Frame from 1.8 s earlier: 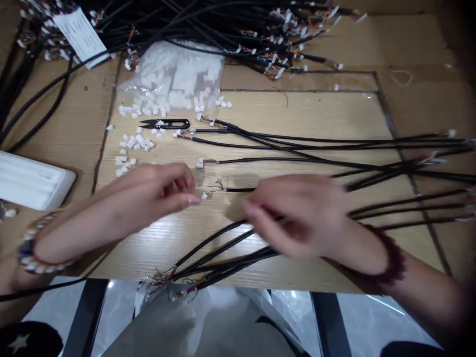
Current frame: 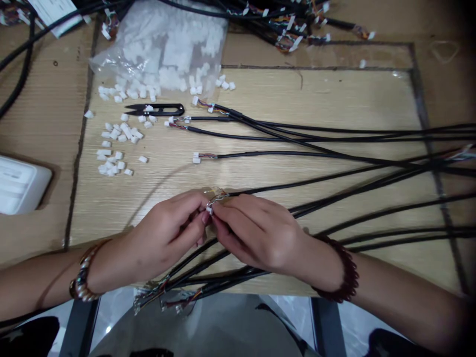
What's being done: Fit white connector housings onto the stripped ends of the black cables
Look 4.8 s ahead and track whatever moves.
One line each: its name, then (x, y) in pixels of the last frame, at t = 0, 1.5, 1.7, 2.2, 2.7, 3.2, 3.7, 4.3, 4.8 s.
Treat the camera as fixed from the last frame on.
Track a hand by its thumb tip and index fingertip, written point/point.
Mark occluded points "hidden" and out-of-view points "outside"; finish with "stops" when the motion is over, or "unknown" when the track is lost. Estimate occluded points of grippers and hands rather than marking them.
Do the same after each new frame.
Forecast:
left hand: (207, 213)/(204, 230) (214, 203)/(211, 222) (221, 199)/(215, 224) (218, 211)/(210, 229) (219, 212)/(203, 238) (222, 214)/(211, 240) (224, 215)/(212, 243) (221, 213)/(211, 240) (220, 225)/(201, 252)
right hand: (213, 219)/(214, 215) (217, 214)/(213, 211) (220, 217)/(215, 211) (219, 221)/(215, 210) (220, 223)/(216, 218) (219, 224)/(221, 229) (220, 223)/(221, 232) (221, 220)/(214, 217) (226, 235)/(216, 228)

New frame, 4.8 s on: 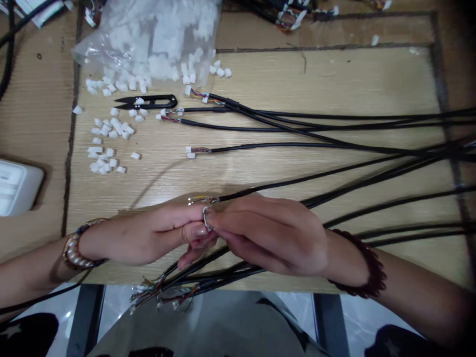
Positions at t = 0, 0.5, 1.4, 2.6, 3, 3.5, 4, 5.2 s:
black cable with white connector: (335, 170) (331, 172) (321, 173) (320, 175) (320, 176) (318, 177) (319, 177) (328, 177)
left hand: (215, 223)/(196, 251) (213, 229)/(196, 259) (213, 234)/(202, 256) (212, 237)/(202, 259) (214, 239)/(204, 261) (215, 241)/(199, 260) (212, 238)/(202, 259) (208, 241)/(193, 263)
right hand: (221, 233)/(211, 227) (224, 239)/(213, 227) (224, 241)/(214, 227) (220, 245)/(216, 240) (224, 241)/(226, 250) (225, 237)/(217, 237) (222, 241)/(223, 241) (220, 236)/(215, 248)

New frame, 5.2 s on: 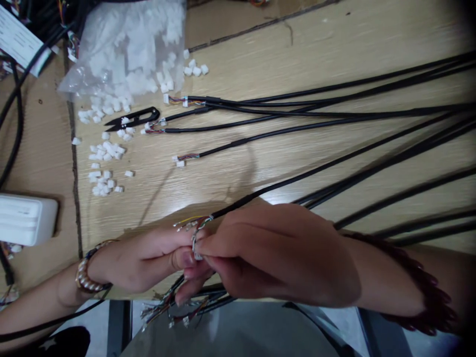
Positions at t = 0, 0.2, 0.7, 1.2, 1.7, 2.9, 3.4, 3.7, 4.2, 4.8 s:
black cable with white connector: (327, 165) (327, 163) (328, 165) (319, 170) (313, 172) (312, 171) (312, 171) (313, 168) (326, 164) (334, 156)
left hand: (196, 256)/(185, 281) (197, 259)/(189, 284) (199, 256)/(189, 280) (201, 252)/(187, 273) (200, 255)/(182, 275) (200, 256)/(184, 277) (198, 256)/(187, 276) (198, 253)/(185, 275) (202, 252)/(195, 285) (144, 166)/(160, 180)
right hand: (208, 250)/(209, 261) (210, 252)/(206, 265) (210, 242)/(200, 259) (206, 242)/(201, 255) (206, 242)/(197, 253) (207, 243)/(199, 255) (206, 246)/(198, 257) (208, 252)/(203, 257) (213, 225)/(184, 205) (214, 209)/(211, 205)

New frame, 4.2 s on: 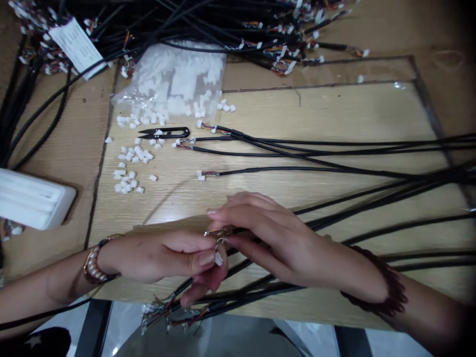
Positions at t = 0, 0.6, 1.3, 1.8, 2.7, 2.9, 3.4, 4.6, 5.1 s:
black cable with white connector: (327, 203) (331, 198) (335, 199) (353, 199) (343, 196) (336, 195) (339, 196) (328, 199) (321, 201)
black thread snips: (165, 133) (165, 133) (165, 133) (172, 130) (197, 206) (203, 224) (199, 223) (205, 226) (204, 226)
left hand: (224, 256)/(208, 288) (179, 175)/(184, 189) (155, 144)/(161, 128) (168, 135)/(178, 121) (192, 213)/(171, 203) (196, 227)/(209, 194) (195, 219)/(195, 210) (201, 234)/(223, 219) (200, 239)/(226, 208)
right hand: (229, 236)/(211, 215) (230, 223)/(227, 219) (230, 217)/(232, 224) (229, 214)/(229, 222) (235, 209)/(237, 220) (228, 217)/(229, 215) (225, 218)/(224, 219) (224, 220)/(228, 228) (224, 220)/(226, 224)

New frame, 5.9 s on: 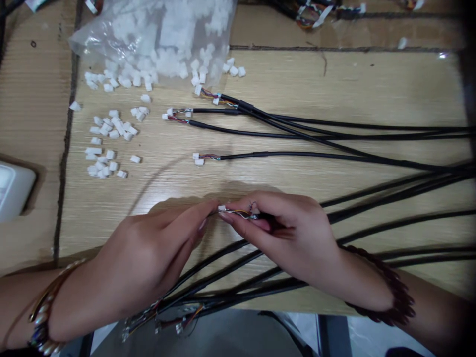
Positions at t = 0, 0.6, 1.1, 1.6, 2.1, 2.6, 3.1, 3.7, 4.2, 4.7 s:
black cable with white connector: (345, 197) (348, 195) (346, 195) (342, 197) (339, 198) (336, 201) stops
left hand: (197, 235)/(228, 200) (200, 232)/(228, 205) (199, 235)/(230, 204) (196, 237)/(226, 203) (195, 237)/(226, 204) (198, 233)/(225, 208) (210, 226)/(225, 209) (203, 227)/(223, 200) stops
right hand: (225, 211)/(232, 223) (228, 212)/(234, 222) (229, 213)/(228, 216) (228, 215)/(232, 222) (228, 217)/(230, 223) (226, 215)/(227, 225) (228, 216)/(224, 221) (225, 210)/(237, 225) (228, 211)/(248, 232) (229, 210)/(241, 228)

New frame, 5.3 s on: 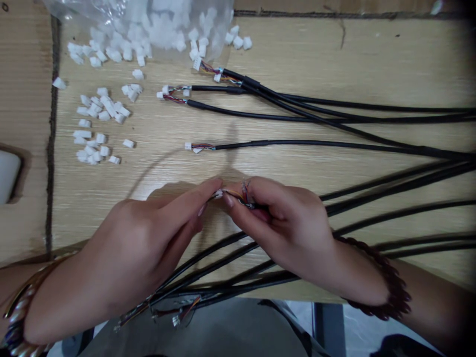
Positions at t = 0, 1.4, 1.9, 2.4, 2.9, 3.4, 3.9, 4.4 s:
black cable with white connector: (348, 189) (338, 191) (345, 192) (340, 190) (336, 189) (336, 191) (329, 192) (341, 193)
right hand: (229, 199)/(243, 219) (226, 203)/(234, 219) (227, 202)/(239, 220) (225, 204)/(241, 220) (225, 203)/(239, 218) (226, 203)/(229, 215) (224, 205)/(235, 222) (224, 201)/(243, 220)

